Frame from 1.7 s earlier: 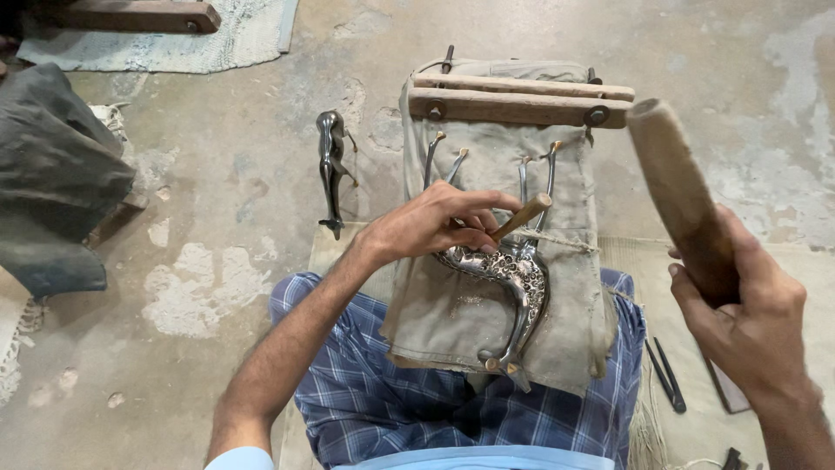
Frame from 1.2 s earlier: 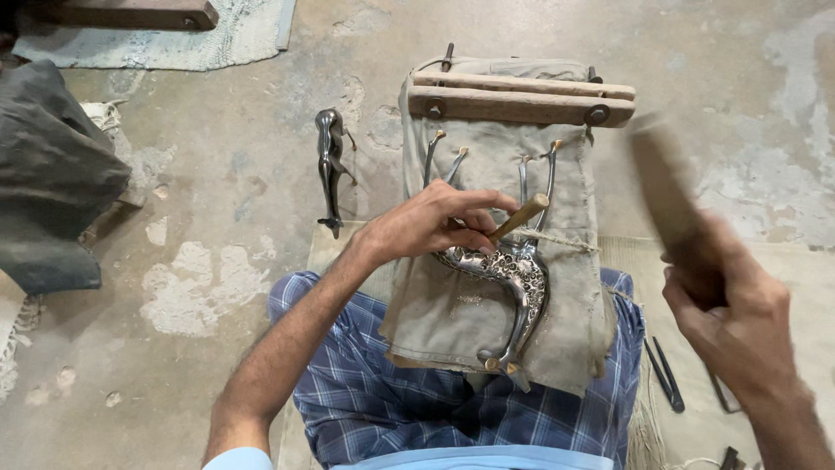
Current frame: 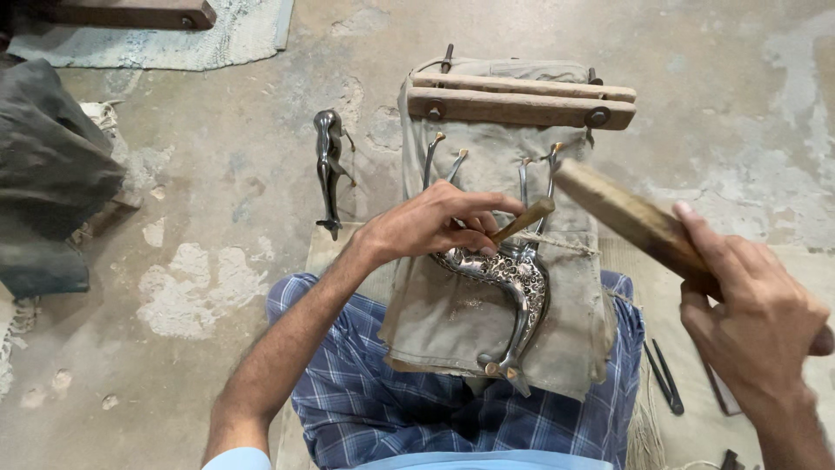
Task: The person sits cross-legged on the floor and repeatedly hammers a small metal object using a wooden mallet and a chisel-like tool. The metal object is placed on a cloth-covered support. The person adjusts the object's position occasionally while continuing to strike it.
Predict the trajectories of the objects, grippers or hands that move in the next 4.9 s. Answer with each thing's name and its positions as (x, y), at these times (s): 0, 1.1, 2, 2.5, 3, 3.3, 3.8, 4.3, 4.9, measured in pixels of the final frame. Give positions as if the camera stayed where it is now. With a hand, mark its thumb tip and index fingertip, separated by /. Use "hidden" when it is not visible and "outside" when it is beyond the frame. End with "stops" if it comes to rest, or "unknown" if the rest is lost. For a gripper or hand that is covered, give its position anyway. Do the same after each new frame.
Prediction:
wooden mallet stick: (665, 242) (706, 221) (653, 249) (652, 253) (675, 232) (649, 254) (650, 253) (656, 257) (679, 225)
right hand: (691, 277)/(696, 213) (670, 266)/(689, 220) (677, 283)/(675, 218) (673, 288)/(672, 221) (670, 286)/(672, 221) (669, 288)/(663, 223) (666, 292)/(666, 223) (681, 295)/(662, 222) (679, 284)/(680, 213)

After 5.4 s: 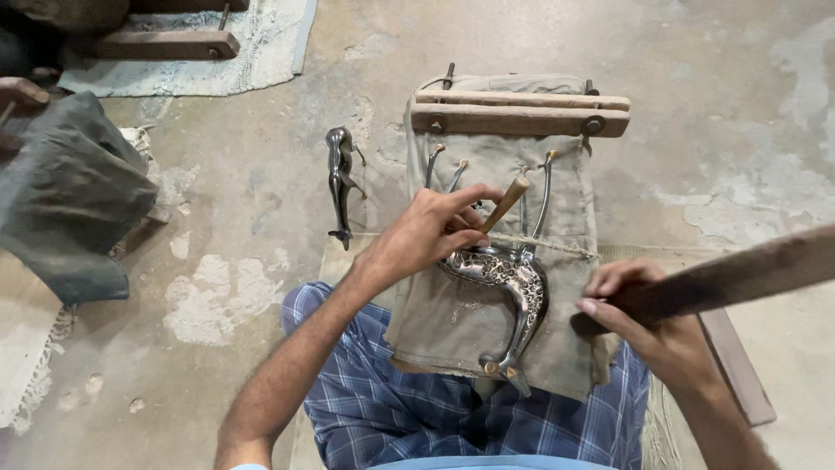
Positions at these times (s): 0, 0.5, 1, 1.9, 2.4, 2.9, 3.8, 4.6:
wooden mallet stick: (705, 289) (634, 215) (639, 208) (637, 221) (648, 225) (639, 236) (624, 248) (643, 231)
right hand: (591, 312)/(602, 289) (630, 263)/(658, 202) (656, 263)/(660, 190) (644, 274)/(658, 207) (636, 289)/(654, 217) (630, 298)/(649, 231) (637, 295)/(654, 226) (637, 282)/(663, 217)

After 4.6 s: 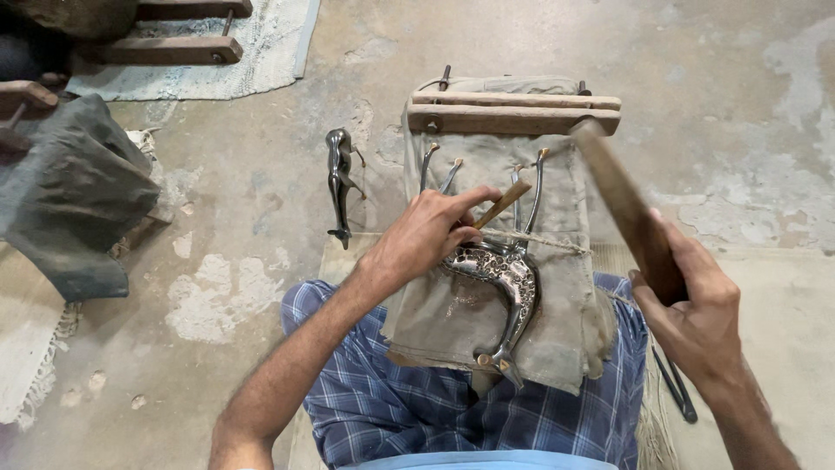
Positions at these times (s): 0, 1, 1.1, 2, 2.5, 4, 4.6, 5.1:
wooden mallet stick: (637, 228) (621, 236) (632, 224) (615, 222) (615, 233) (628, 218) (616, 232) (615, 231)
left hand: (482, 235)/(501, 190) (475, 238)/(496, 189) (474, 239)/(492, 189) (472, 239)/(482, 193) stops
right hand: (631, 279)/(656, 214) (630, 281)/(644, 212) (628, 286)/(641, 214) (635, 265)/(643, 198) (641, 267)/(642, 204) (637, 273)/(636, 213) (641, 268)/(640, 206) (641, 264)/(640, 205)

